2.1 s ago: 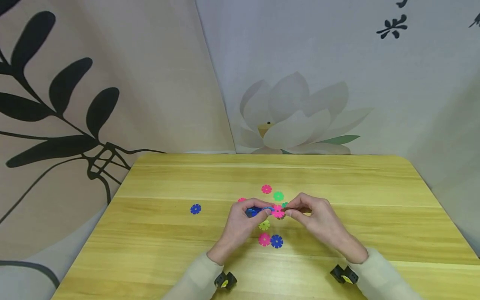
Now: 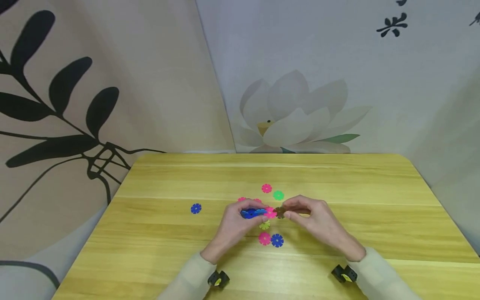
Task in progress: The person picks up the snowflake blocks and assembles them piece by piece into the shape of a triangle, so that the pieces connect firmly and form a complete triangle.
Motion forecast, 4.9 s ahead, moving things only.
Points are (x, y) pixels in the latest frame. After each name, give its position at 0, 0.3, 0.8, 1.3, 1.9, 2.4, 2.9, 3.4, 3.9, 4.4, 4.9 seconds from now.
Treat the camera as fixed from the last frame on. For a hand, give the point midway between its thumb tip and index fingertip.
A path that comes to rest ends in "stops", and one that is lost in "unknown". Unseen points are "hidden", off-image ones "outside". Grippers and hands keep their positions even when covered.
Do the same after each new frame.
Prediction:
right hand: (279, 211) (281, 204) (281, 202) (279, 204) (280, 207) (283, 207) stops

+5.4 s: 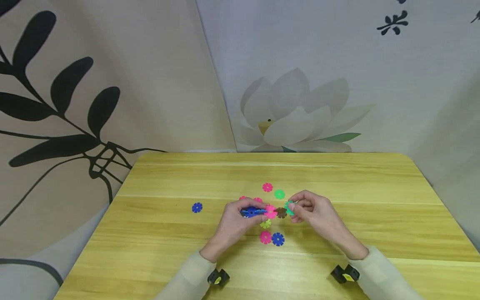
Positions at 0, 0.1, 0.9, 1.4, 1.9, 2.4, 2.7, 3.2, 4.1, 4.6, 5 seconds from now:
multicolored snowflake block chain: (261, 212) (261, 212) (264, 211) (265, 211) (266, 211) (265, 211) (265, 212) (265, 210) (265, 211) (262, 205) (268, 201)
teal snowflake block: (290, 208) (290, 208) (290, 208) (290, 210) (292, 207) (291, 208) (289, 207) (290, 208) (293, 208) (291, 204) (296, 198)
left hand: (263, 212) (263, 212) (267, 211) (268, 210) (269, 210) (268, 210) (269, 211) (270, 210) (268, 209) (260, 200) (242, 191)
right hand: (284, 204) (284, 204) (284, 205) (285, 205) (288, 202) (286, 204) (284, 202) (285, 203) (290, 204) (289, 201) (294, 195)

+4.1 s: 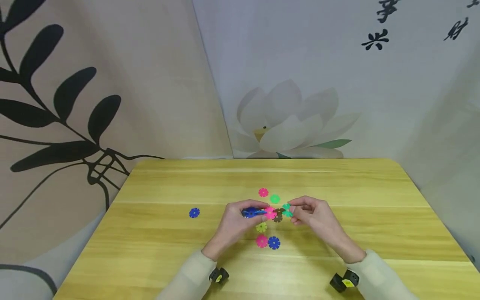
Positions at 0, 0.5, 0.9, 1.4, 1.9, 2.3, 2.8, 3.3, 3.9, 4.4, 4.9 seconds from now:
multicolored snowflake block chain: (262, 213) (259, 208) (264, 204) (259, 194) (253, 191) (249, 189) (244, 188) stops
teal snowflake block: (288, 210) (286, 206) (290, 200) (283, 201) (274, 203) (266, 207) (257, 208) stops
left hand: (264, 211) (256, 203) (239, 195) (251, 203) (261, 201) (254, 202) (247, 203) stops
right hand: (285, 207) (284, 203) (289, 198) (280, 198) (271, 201) (272, 208) (275, 215) (275, 215) (270, 217) (274, 216) (274, 208)

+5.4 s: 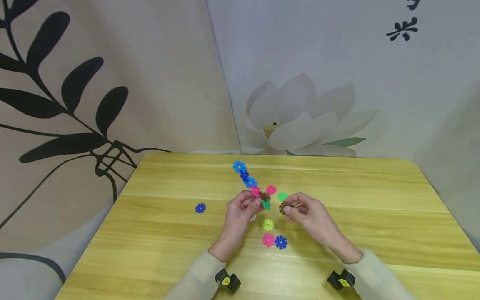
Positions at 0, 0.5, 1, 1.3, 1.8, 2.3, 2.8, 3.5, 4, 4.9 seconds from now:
multicolored snowflake block chain: (252, 185) (251, 184) (249, 187) (251, 187) (255, 187) (258, 187) (255, 189) (254, 188) (257, 197) (270, 214)
teal snowflake block: (267, 204) (268, 204) (269, 204) (271, 206) (271, 208) (269, 210) (269, 209) (275, 203) (282, 202) (289, 194)
brown snowflake block: (285, 209) (285, 209) (284, 209) (283, 209) (282, 209) (285, 210) (291, 224) (293, 229) stops
left hand: (256, 198) (257, 198) (257, 199) (259, 200) (260, 202) (260, 202) (258, 203) (263, 198) (266, 205) (257, 215)
right hand: (279, 207) (281, 207) (281, 208) (281, 208) (280, 207) (282, 209) (285, 220) (280, 205) (282, 199) (286, 187)

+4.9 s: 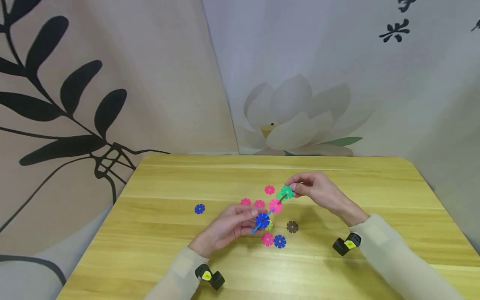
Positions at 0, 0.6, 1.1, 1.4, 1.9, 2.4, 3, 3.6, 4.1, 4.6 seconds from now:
multicolored snowflake block chain: (270, 212) (267, 203) (252, 192) (253, 187) (256, 187) (261, 189) (268, 196) (271, 199) (264, 197) (258, 196)
teal snowflake block: (288, 192) (273, 178) (246, 167) (245, 162) (247, 162) (253, 166) (262, 175) (270, 182) (257, 177) (250, 174)
brown snowflake block: (293, 227) (293, 227) (293, 227) (292, 227) (292, 220) (289, 213) (284, 211) (280, 212) (275, 211) (272, 209)
left hand: (257, 213) (257, 221) (251, 207) (253, 202) (256, 201) (261, 203) (265, 208) (264, 209) (264, 210) (258, 209)
right hand: (285, 185) (282, 174) (284, 219) (286, 228) (287, 220) (286, 210) (280, 206) (274, 208) (270, 206) (283, 197)

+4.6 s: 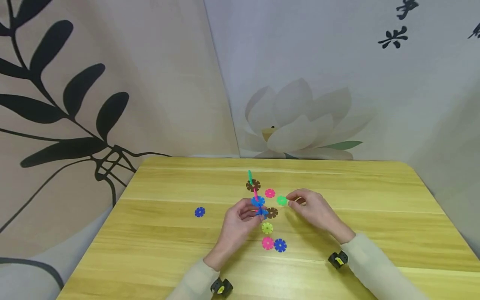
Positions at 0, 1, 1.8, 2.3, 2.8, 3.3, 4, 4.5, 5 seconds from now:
multicolored snowflake block chain: (258, 199) (256, 197) (259, 196) (260, 195) (262, 197) (262, 197) (263, 197) (257, 198) (249, 195)
brown snowflake block: (272, 212) (270, 213) (273, 212) (274, 211) (275, 211) (275, 212) (275, 213) (270, 213) (262, 210)
light green snowflake block: (282, 201) (283, 199) (291, 205) (289, 208) (285, 208) (285, 209) (283, 209) (279, 212) (271, 209)
right hand: (283, 200) (276, 200) (286, 203) (283, 207) (280, 209) (280, 211) (278, 210) (275, 209) (275, 233)

